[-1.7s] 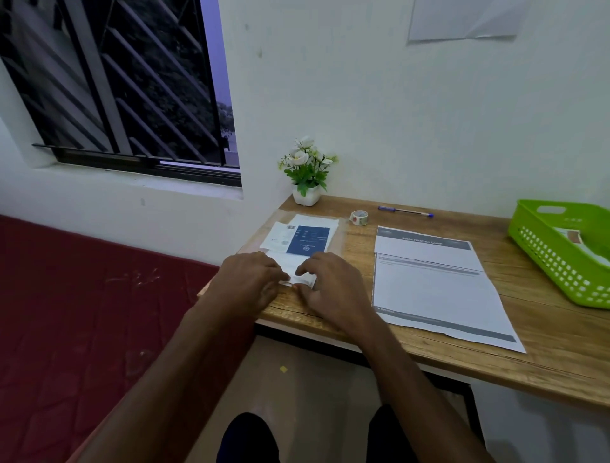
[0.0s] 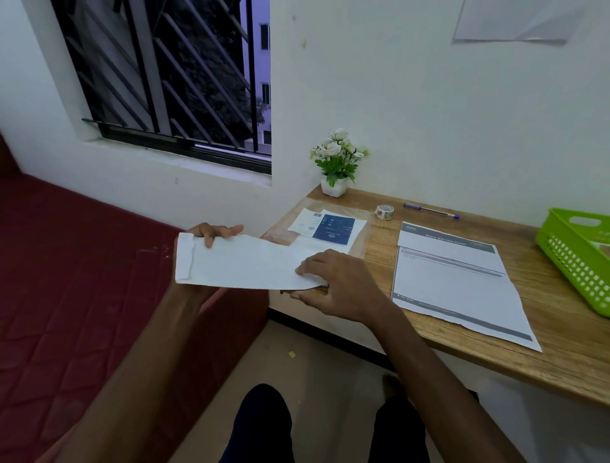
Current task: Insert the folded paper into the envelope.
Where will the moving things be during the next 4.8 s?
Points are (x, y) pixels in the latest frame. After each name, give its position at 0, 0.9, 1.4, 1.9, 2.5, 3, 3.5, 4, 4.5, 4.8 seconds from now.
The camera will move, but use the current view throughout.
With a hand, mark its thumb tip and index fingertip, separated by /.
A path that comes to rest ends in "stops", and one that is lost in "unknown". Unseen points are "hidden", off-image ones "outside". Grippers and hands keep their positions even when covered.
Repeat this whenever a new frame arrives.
white envelope: (253, 263) (272, 243) (351, 234) (389, 238) (390, 251) (384, 254) (389, 245) (409, 233) stops
right hand: (293, 289)/(296, 269) (309, 248)/(314, 237) (368, 252)/(373, 246) (446, 217)/(453, 215) (454, 239)/(460, 220) (452, 241)/(462, 214) (458, 239)/(449, 230) (462, 244)/(457, 236) (458, 241)/(452, 231) (456, 243)/(454, 233)

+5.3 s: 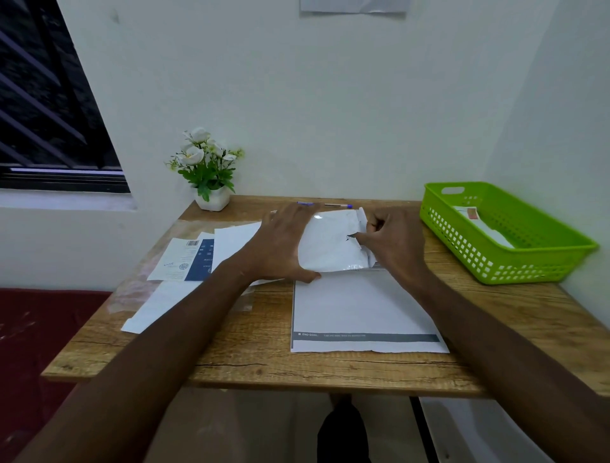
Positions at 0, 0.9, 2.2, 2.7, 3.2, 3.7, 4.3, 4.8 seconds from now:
white envelope: (305, 244) (308, 246) (309, 243) (282, 231) (268, 235) (269, 235) (263, 224) (254, 215)
folded white paper: (362, 257) (362, 257) (362, 257) (362, 257) (350, 250) (352, 247) (370, 211) (368, 200)
left hand: (319, 277)/(318, 205) (320, 277)/(330, 200) (313, 270)/(327, 213) (294, 260)/(293, 204) (282, 260)/(279, 208) (284, 260)/(278, 209) (279, 247)/(269, 200) (273, 240)/(256, 194)
right hand: (358, 236)/(378, 239) (354, 211)/(326, 216) (372, 216)/(328, 219) (370, 208)/(362, 221) (368, 261)/(377, 242) (372, 264)/(378, 237) (403, 217)/(405, 206) (403, 211)/(405, 197)

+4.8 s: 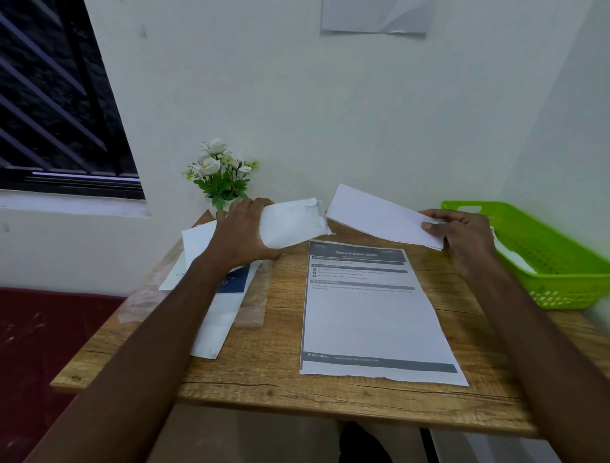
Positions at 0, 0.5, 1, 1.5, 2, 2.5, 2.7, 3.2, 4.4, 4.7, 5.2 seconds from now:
white envelope: (268, 228) (273, 231) (285, 242) (297, 249) (297, 249) (315, 257) (320, 259) (320, 261) (342, 270) (358, 296) (362, 310)
folded white paper: (385, 218) (377, 233) (372, 248) (375, 261) (368, 248) hidden hidden hidden hidden hidden hidden
left hand: (286, 254)/(271, 207) (288, 256)/(278, 205) (298, 270)/(299, 217) (310, 278)/(311, 223) (312, 279)/(311, 223) (328, 284)/(328, 226) (333, 288)/(335, 229) (333, 289)/(335, 229) (331, 254)/(321, 247) (336, 254)/(324, 243) (322, 256)/(324, 242)
right hand: (420, 229)/(422, 215) (409, 237)/(409, 222) (395, 246)/(394, 235) (373, 250)/(375, 245) (375, 253)/(376, 246) (371, 260)/(366, 252) (371, 265)/(359, 254) (365, 259)/(359, 251) (379, 246)/(384, 239) (374, 262)/(369, 245) (368, 261)/(369, 243)

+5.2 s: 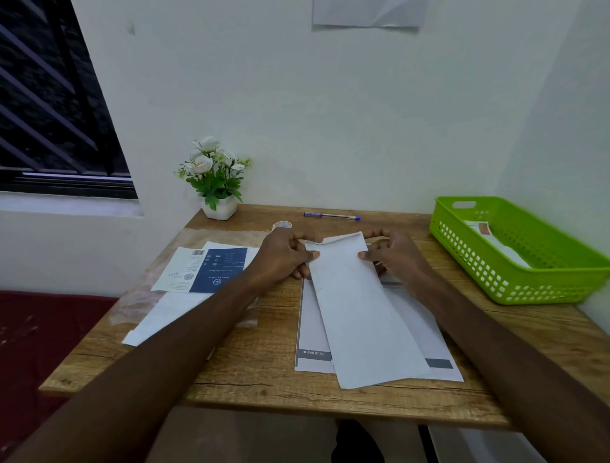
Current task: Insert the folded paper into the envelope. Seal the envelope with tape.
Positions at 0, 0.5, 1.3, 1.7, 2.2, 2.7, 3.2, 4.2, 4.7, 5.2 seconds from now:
white envelope: (357, 307) (360, 316) (364, 321) (364, 323) (364, 322) (353, 320) stops
left hand: (317, 254)/(318, 240) (322, 263)/(317, 253) (326, 268)/(330, 251) (326, 267)/(323, 256) (321, 260)/(318, 253) (263, 231)/(262, 228) (252, 230)/(258, 217) (277, 238)/(274, 234) stops
right hand: (363, 258)/(363, 241) (364, 266)/(357, 255) (336, 269)/(333, 254) (335, 270)/(334, 250) (335, 270)/(338, 248) (312, 247)/(308, 237) (288, 239)/(288, 237) (276, 243)/(279, 227) (282, 234)/(288, 229) (312, 229)/(313, 227)

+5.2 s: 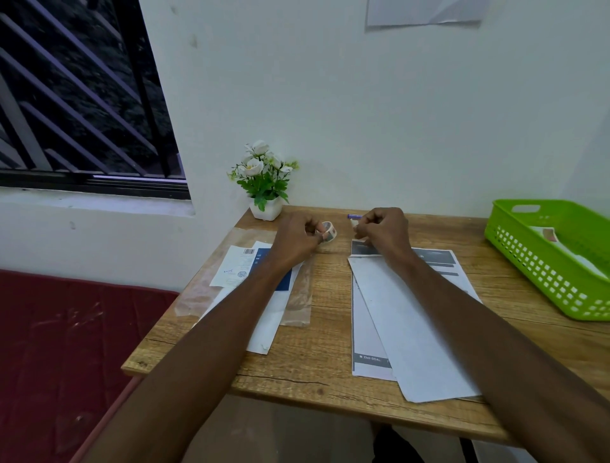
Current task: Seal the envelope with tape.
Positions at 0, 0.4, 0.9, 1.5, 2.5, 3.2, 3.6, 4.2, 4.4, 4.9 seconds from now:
piece of patterned tape: (356, 223) (366, 219) (376, 212) (392, 226) (399, 251) (394, 260) (394, 261) (397, 259) stops
left hand: (326, 237)/(324, 235) (331, 239)/(328, 237) (337, 237)/(333, 226) (389, 271)/(388, 244) (394, 282)/(396, 264) (393, 283)/(395, 266) (393, 283)/(393, 263) (396, 279)/(391, 253) stops
right hand: (359, 231)/(360, 229) (367, 223)/(367, 219) (374, 213)/(376, 212) (388, 227)/(392, 228) (402, 250)/(395, 249) (405, 257)/(393, 257) (405, 260)/(394, 258) (420, 265)/(394, 259) (421, 265)/(398, 257) (422, 264)/(398, 257)

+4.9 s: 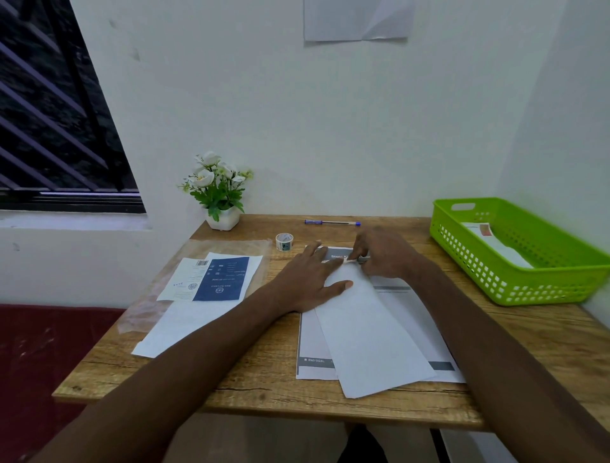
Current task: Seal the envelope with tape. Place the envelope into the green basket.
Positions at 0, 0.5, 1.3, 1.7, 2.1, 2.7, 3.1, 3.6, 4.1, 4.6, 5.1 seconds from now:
white envelope: (361, 324) (360, 324) (360, 324) (360, 324) (359, 323) (367, 325) (351, 300) (340, 267) (414, 231) (505, 221) (502, 233)
piece of patterned tape: (350, 260) (351, 264) (353, 264) (351, 263) (347, 263) (342, 265) (335, 236) (318, 208) (392, 172) (495, 165) (493, 207)
left hand: (346, 281)/(341, 255) (347, 281)/(347, 257) (348, 280)/(349, 260) (347, 281)/(339, 262) (324, 264)/(307, 254) (317, 264)/(309, 263) (300, 237)/(295, 239) (288, 225)/(286, 228) (378, 218)/(372, 216) (481, 210)/(465, 188) (487, 232)/(473, 229)
right hand: (369, 264)/(348, 259) (372, 262)/(348, 263) (372, 259)/(354, 262) (370, 260)/(353, 261) (347, 281)/(358, 262) (344, 292)/(347, 257) (344, 273)/(347, 266) (366, 278)/(359, 271) (456, 241)/(450, 236) (552, 227)/(553, 222) (550, 245)/(557, 241)

